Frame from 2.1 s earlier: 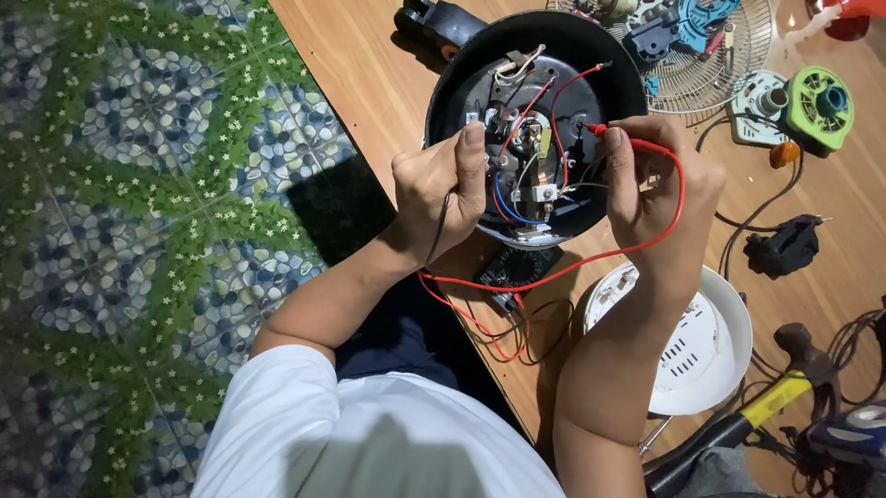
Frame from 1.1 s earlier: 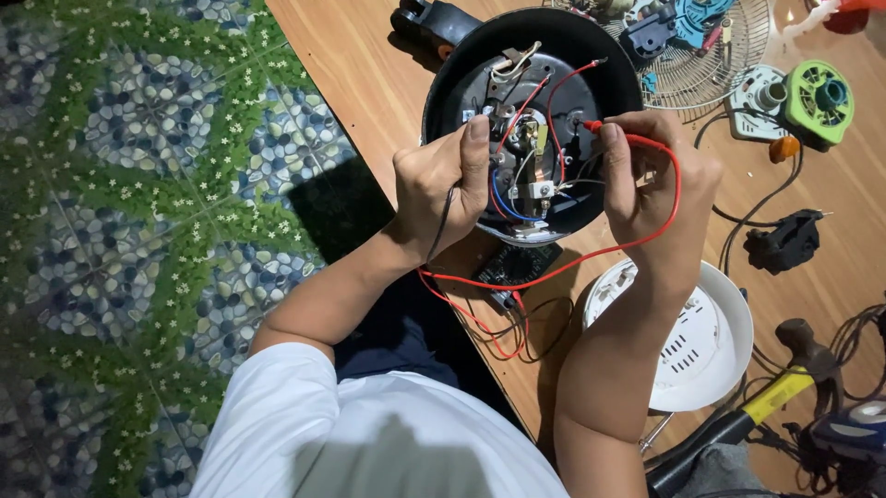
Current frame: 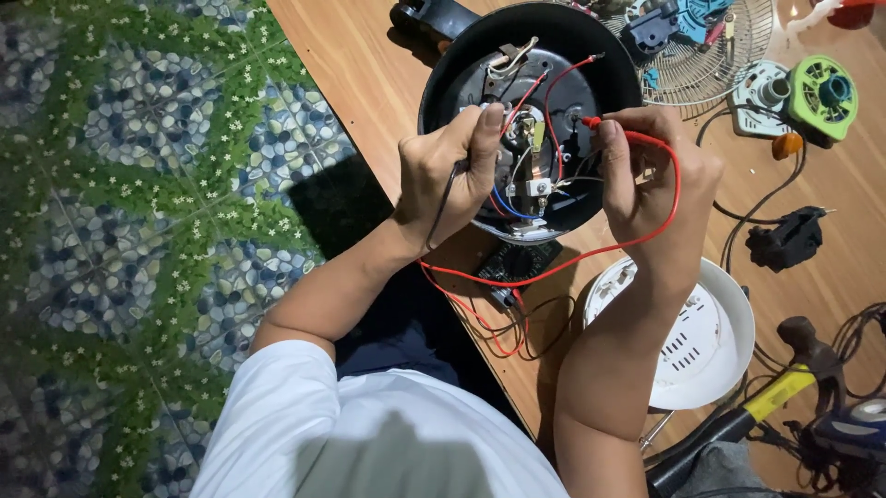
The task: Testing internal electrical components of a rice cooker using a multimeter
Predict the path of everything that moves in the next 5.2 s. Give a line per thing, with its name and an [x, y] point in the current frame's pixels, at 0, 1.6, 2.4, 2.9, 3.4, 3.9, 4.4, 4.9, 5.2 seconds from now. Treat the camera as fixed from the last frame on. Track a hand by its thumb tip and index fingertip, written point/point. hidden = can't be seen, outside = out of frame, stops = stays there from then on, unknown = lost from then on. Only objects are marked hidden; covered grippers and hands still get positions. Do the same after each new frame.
red multimeter probe with lead: [605, 126] [604, 126] [605, 124] [606, 122] [608, 122] [611, 121] [603, 145] [606, 152] [603, 154]
black multimeter probe with lead: [468, 156] [458, 164] [460, 164] [458, 162] [459, 163] [460, 161] [433, 112] [443, 110] [446, 95]
left hand: [495, 112]/[492, 141] [480, 112]/[487, 132] [481, 109]/[485, 140] [480, 106]/[483, 143] [480, 107]/[486, 140] [479, 106]/[481, 145] [453, 47]/[473, 52] [475, 46]/[476, 71] [476, 36]/[485, 45]
right hand: [610, 124]/[611, 124] [610, 123]/[611, 123] [611, 123]/[612, 122] [613, 121]/[614, 121] [616, 121]/[616, 122] [616, 121]/[617, 121] [609, 141]/[613, 146] stops

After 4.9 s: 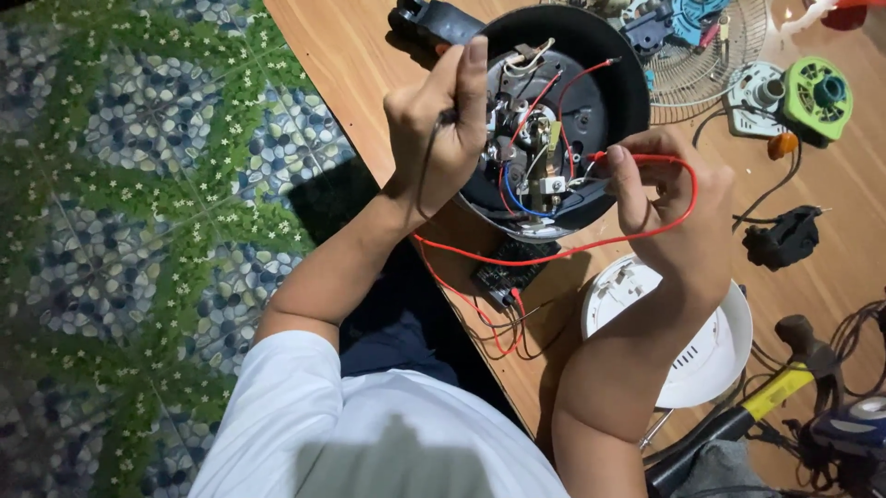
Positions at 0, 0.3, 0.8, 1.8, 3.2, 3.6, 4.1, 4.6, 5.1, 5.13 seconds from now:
red multimeter probe with lead: [609, 156] [606, 158] [608, 156] [604, 154] [598, 159] [598, 155] [597, 154] [597, 147] stops
black multimeter probe with lead: [450, 113] [453, 99] [445, 94] [457, 93] [458, 92] [459, 91] [457, 87] [455, 82] stops
left hand: [483, 50]/[483, 76] [484, 40]/[491, 50] [478, 36]/[489, 60] [500, 42]/[491, 89] [498, 42]/[491, 83] [501, 39]/[489, 87] [498, 35]/[484, 86] [495, 25]/[486, 74] [499, 21]/[493, 67] [498, 22]/[493, 66]
right hand: [618, 149]/[624, 156] [615, 151]/[620, 156] [617, 149]/[622, 150] [614, 148]/[618, 150] [612, 153]/[616, 155] [609, 149]/[614, 155] [606, 149]/[611, 152] [603, 147]/[612, 144] stops

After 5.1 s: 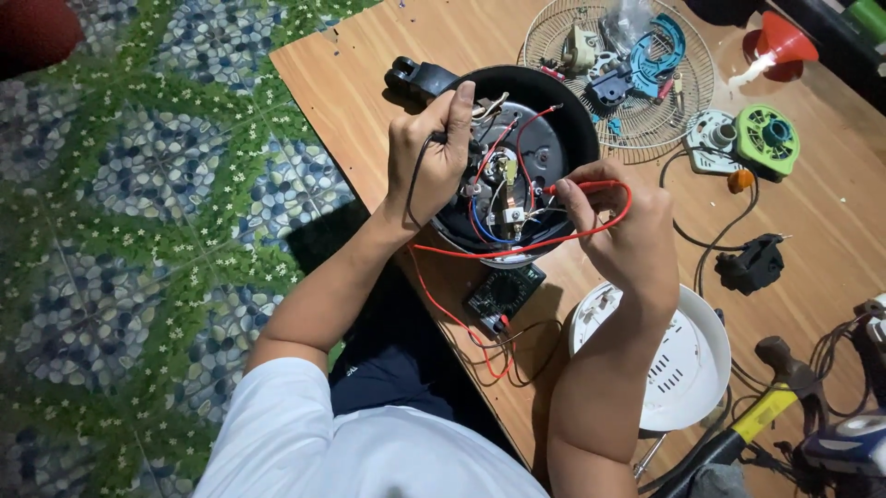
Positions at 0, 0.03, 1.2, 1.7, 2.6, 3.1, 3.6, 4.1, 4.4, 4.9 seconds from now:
red multimeter probe with lead: [559, 188] [560, 189] [563, 183] [570, 163] stops
right hand: [563, 190]/[571, 186] [563, 190]/[571, 186] [575, 176]/[575, 172] [577, 163]/[583, 157] [577, 162]/[582, 156] [580, 158]/[580, 156] [583, 157]/[583, 155] [576, 162]/[578, 159] stops

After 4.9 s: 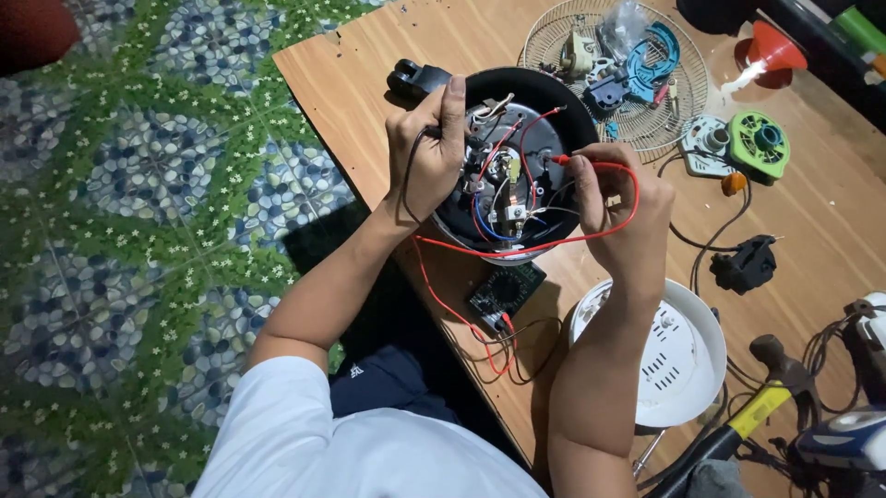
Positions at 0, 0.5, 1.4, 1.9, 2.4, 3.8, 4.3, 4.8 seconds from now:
black multimeter probe with lead: [433, 130] [437, 125] [412, 141] [479, 176] [460, 147] [444, 155] stops
left hand: [460, 88]/[465, 123] [461, 82]/[456, 112] [438, 97]/[450, 125] [520, 145]/[486, 170] [511, 125]/[476, 148] [479, 112]/[447, 167] stops

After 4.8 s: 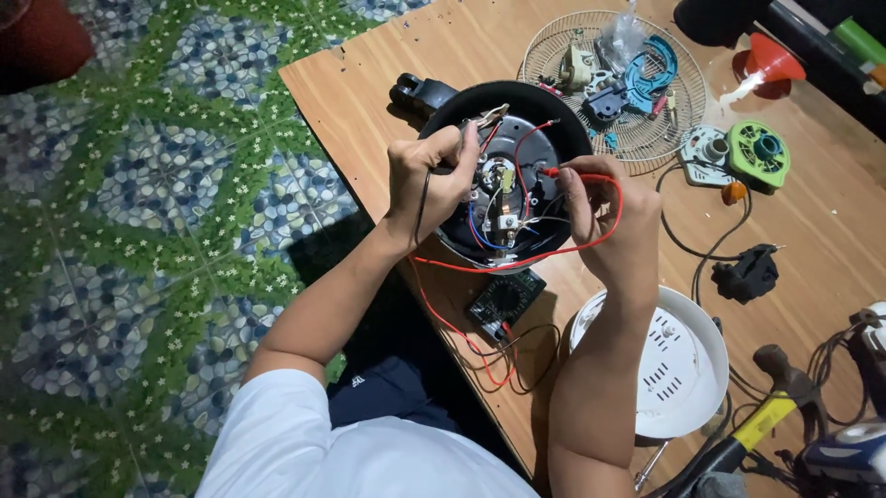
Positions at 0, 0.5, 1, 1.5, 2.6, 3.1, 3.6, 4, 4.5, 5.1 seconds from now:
red multimeter probe with lead: [562, 173] [562, 171] [561, 174] [561, 172] [557, 193] [554, 194] stops
black multimeter probe with lead: [440, 167] [441, 168] [441, 169] [440, 168] [426, 164] stops
left hand: [473, 123]/[448, 179] [476, 124]/[453, 180] [473, 122]/[452, 177] [474, 122]/[452, 177] [470, 116]/[440, 167] [469, 113]/[440, 167] [467, 113]/[437, 166] [446, 109]/[432, 170] stops
right hand: [569, 170]/[569, 169] [570, 169]/[567, 169] [569, 169]/[567, 169] [569, 168]/[566, 168] [565, 190]/[561, 188] [562, 191]/[559, 185] stops

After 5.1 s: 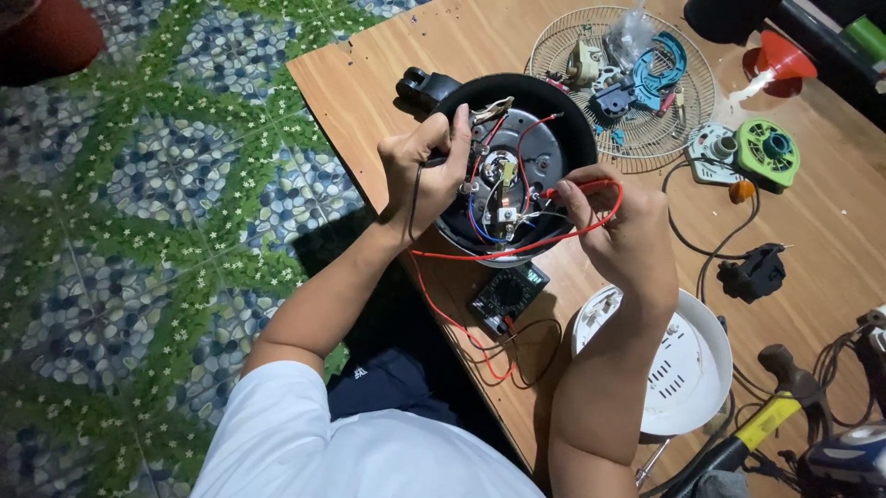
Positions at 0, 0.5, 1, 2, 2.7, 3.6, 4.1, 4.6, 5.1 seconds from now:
red multimeter probe with lead: [558, 191] [557, 190] [573, 173] [568, 164] [567, 166] [561, 190] stops
black multimeter probe with lead: [432, 162] [429, 170] [446, 171] [446, 166] [445, 167] [434, 166] [430, 165] [413, 160] [421, 165]
left hand: [462, 104]/[441, 164] [451, 112]/[437, 176] [483, 127]/[450, 178] [477, 122]/[447, 175] [477, 120]/[448, 171] [454, 127]/[430, 175] [452, 131]/[428, 175] [446, 133]/[419, 176] [445, 134]/[419, 178]
right hand: [566, 189]/[563, 179] [568, 185]/[567, 179] [582, 169]/[580, 163] [578, 159]/[574, 157] [576, 162]/[573, 160] [571, 189]/[567, 183] stops

